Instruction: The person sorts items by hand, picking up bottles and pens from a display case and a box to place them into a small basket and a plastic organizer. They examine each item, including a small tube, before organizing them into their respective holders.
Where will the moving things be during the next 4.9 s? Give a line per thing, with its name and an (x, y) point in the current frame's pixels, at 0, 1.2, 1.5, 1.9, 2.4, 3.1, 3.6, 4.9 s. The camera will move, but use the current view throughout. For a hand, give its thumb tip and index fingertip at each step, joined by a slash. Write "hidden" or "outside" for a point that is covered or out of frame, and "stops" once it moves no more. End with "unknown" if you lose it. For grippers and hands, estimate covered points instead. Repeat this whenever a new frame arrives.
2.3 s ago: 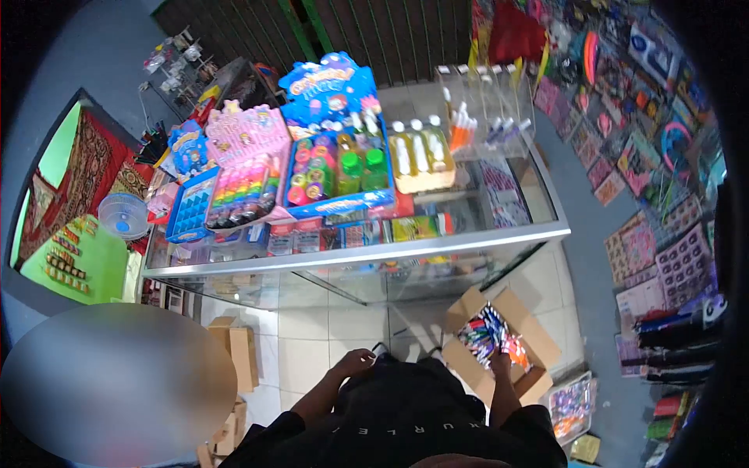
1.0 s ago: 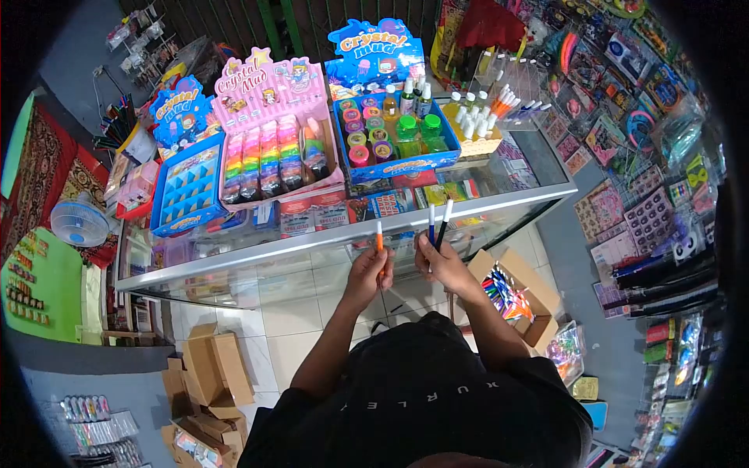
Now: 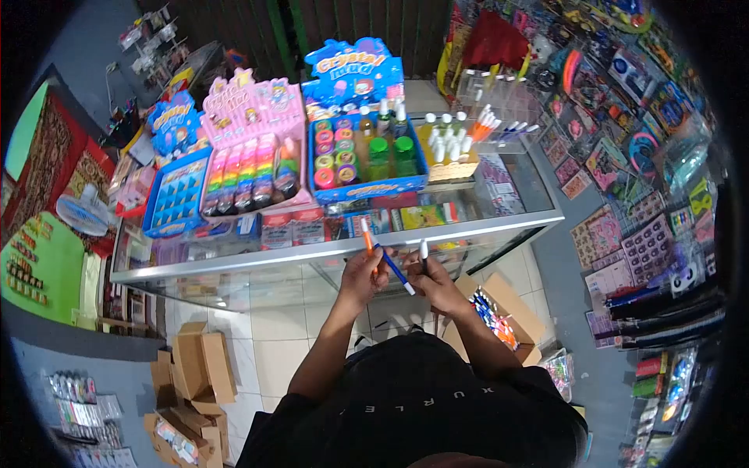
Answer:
orange pen with white cap: (369, 241) (365, 271) (362, 271) (350, 281) (347, 289) (367, 243) (409, 272) (380, 281)
blue pen with white cap: (394, 268) (376, 286) (375, 287) (366, 296) (364, 302) (392, 257) (423, 278) (506, 105)
black pen with white cap: (424, 262) (526, 181) (527, 161) (527, 132) (499, 96) (484, 96) stops
left hand: (377, 249)/(390, 252) (376, 273)/(381, 278) (372, 274)/(379, 280) (360, 282)/(367, 287) (356, 289)/(365, 294) (390, 248)/(381, 260) (427, 284)/(417, 284) (384, 296)/(387, 280)
right hand: (411, 274)/(407, 270) (538, 177)/(528, 174) (539, 159)/(538, 157) (538, 131)/(537, 132) (512, 89)/(516, 84) (433, 252)/(432, 243) (434, 268)/(433, 261) (518, 127)/(513, 124)

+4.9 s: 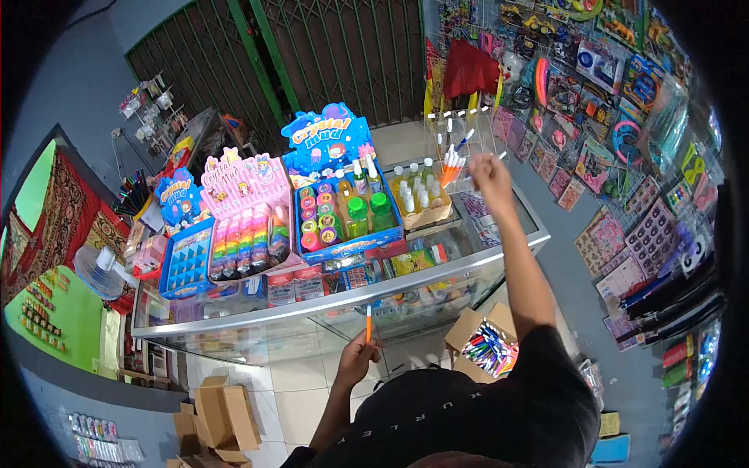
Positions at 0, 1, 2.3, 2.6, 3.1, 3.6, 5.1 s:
orange pen with white cap: (369, 328) (402, 315) (452, 149) (448, 161) stops
left hand: (373, 341)/(376, 326) (396, 316)/(397, 307) (387, 349)/(382, 333) (389, 351)/(383, 335) (389, 353)/(383, 337) stops
right hand: (474, 163)/(471, 160) (426, 311)/(428, 309) (455, 140)/(460, 139) (453, 151)/(453, 141) (456, 150)/(450, 143) (458, 147)/(450, 144) (445, 153)/(453, 149)

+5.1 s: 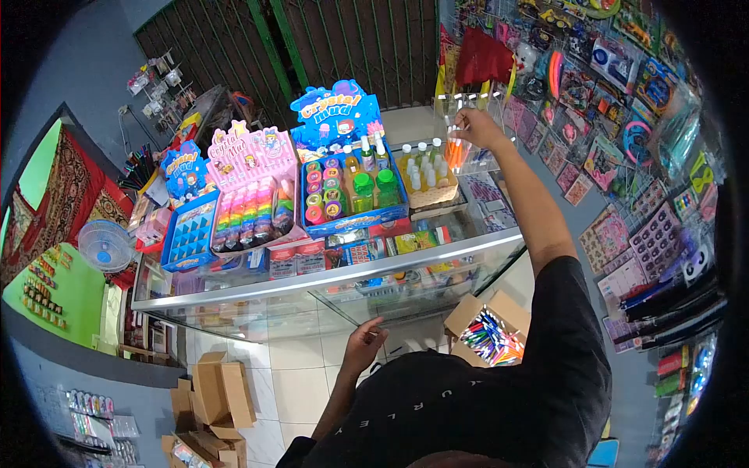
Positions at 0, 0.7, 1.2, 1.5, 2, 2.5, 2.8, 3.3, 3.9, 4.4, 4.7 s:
left hand: (387, 334)/(383, 319) (386, 337)/(384, 324) (380, 342)/(382, 329) (381, 339)/(385, 328) (435, 335)/(439, 324) (464, 341)/(463, 332) (462, 353)/(459, 347) (462, 363)/(458, 358) (455, 373)/(451, 368) stops
right hand: (454, 134)/(463, 130) (476, 137)/(476, 134) (390, 346)/(392, 344) (415, 333)/(417, 330) (473, 340)/(472, 337) (485, 384)/(485, 383) (495, 375)/(496, 376) (499, 362)/(498, 364) (510, 347)/(511, 348) (506, 358)/(502, 358) (511, 350)/(507, 351)

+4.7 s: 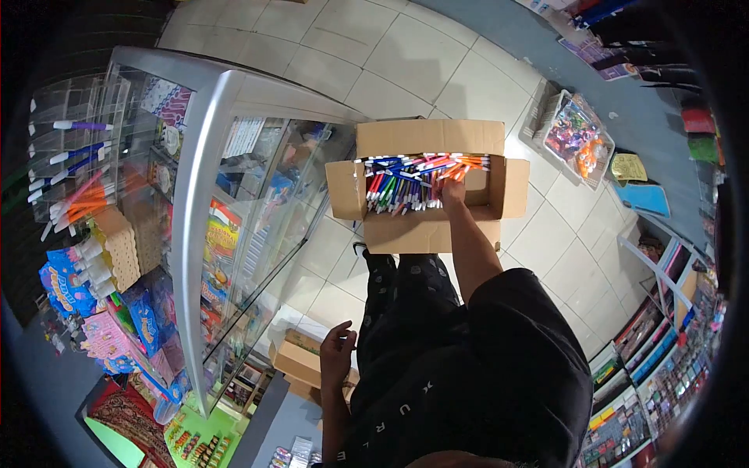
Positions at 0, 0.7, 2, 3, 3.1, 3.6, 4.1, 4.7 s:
olive-yellow pen with white cap: hidden hidden hidden (231, 394) (226, 395) (194, 395) (218, 370) (182, 313)
orange pen with white cap: hidden hidden hidden (232, 395) (229, 397) (198, 397) (224, 374) (230, 365)
purple pen with white cap: hidden hidden hidden (237, 399) (233, 401) (205, 401) (226, 379) (234, 372)
pink pen with white cap: hidden hidden hidden (238, 400) (236, 403) (206, 402) (227, 380) (234, 373)
left hand: (354, 334)/(351, 324) (349, 338)/(345, 328) (282, 343)/(279, 321) (230, 397)/(231, 390) (226, 401)/(223, 390) (192, 400)/(187, 387) (228, 381)/(237, 375) (230, 367)/(238, 359)
right hand: (445, 174)/(441, 180) (428, 191)/(435, 189) (395, 208)/(398, 193) (243, 407)/(245, 396) (240, 407)/(243, 396) (227, 392)/(232, 387) (224, 380)/(217, 365) (168, 304)/(170, 305)

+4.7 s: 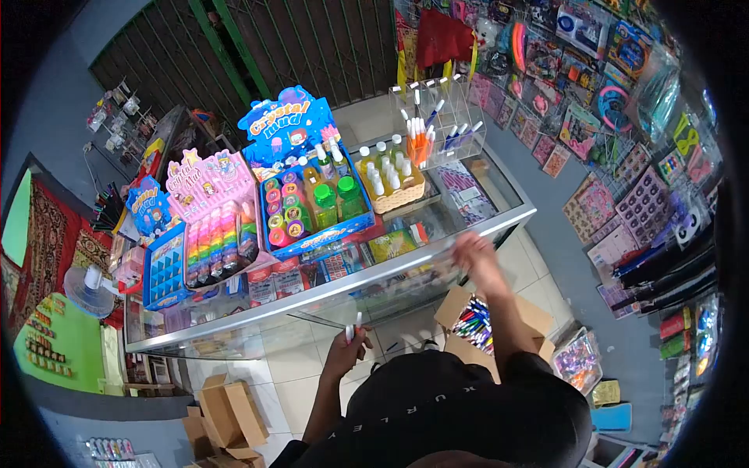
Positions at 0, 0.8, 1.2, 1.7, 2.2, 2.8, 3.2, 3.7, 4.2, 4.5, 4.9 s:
blue pen with white cap: (433, 115) (433, 115) (433, 115) (433, 115) (431, 115) (457, 126) (452, 137) hidden hidden hidden hidden
olive-yellow pen with white cap: (458, 256) (484, 169) (472, 141) (477, 122) (449, 87) (473, 90) (478, 95) (462, 90) (403, 106) (405, 111) (405, 117)
orange pen with white cap: (358, 330) (367, 343) (362, 350) (354, 351) (354, 353) (364, 349) (366, 350) (362, 349) (359, 352) (358, 353) (349, 341)
purple pen with white cap: (351, 338) (363, 349) (358, 356) (350, 359) (351, 362) (359, 356) (360, 357) (357, 356) (355, 360) (355, 361) (345, 350)
left hand: (363, 330)/(369, 331) (377, 340)/(378, 351) (371, 347)/(373, 357) (364, 349)/(367, 359) (363, 352)/(366, 362) (373, 349)/(374, 359) (373, 350)/(374, 360) (371, 349)/(372, 359) (367, 352)/(370, 361) (366, 354)/(370, 362) (354, 341)/(361, 340)
right hand: (459, 244)/(457, 246) (501, 172)/(502, 171) (493, 149)/(496, 147) (503, 101)/(500, 109) (437, 107)/(442, 97) (461, 116)/(467, 108) (479, 74)/(463, 82) (457, 78)/(451, 86) (397, 109)/(402, 106) (400, 108)/(401, 97) (406, 125)/(407, 113)

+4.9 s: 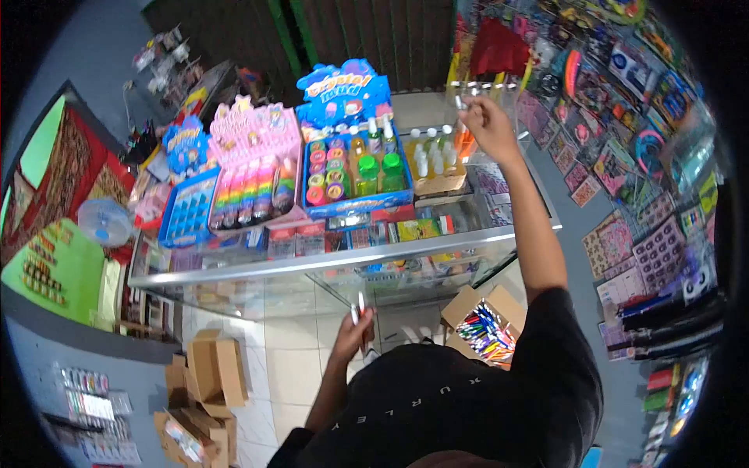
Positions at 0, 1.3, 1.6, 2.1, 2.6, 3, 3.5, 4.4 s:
orange pen with white cap: (363, 311) (521, 164) (491, 143) (479, 130) (470, 138) (468, 138) hidden hidden
purple pen with white cap: (357, 319) (373, 308) (365, 316) (353, 326) (355, 324) (356, 322) (365, 278) (479, 209)
pink pen with white cap: (355, 322) (369, 312) (362, 321) (351, 330) (352, 328) (353, 327) (363, 286) (397, 299)
left hand: (368, 312)/(374, 313) (380, 289)/(389, 285) (370, 298)/(379, 294) (357, 309)/(363, 304) (357, 306)/(365, 300) (358, 304)/(365, 300) (363, 251)/(382, 250) (415, 293)/(422, 299)
right hand: (463, 115)/(466, 105) (539, 176)/(534, 169) (506, 153)/(508, 145) (490, 119)/(490, 105) (479, 122)/(477, 120) (473, 124)/(471, 120) (426, 229)/(423, 221) (512, 216)/(509, 214)

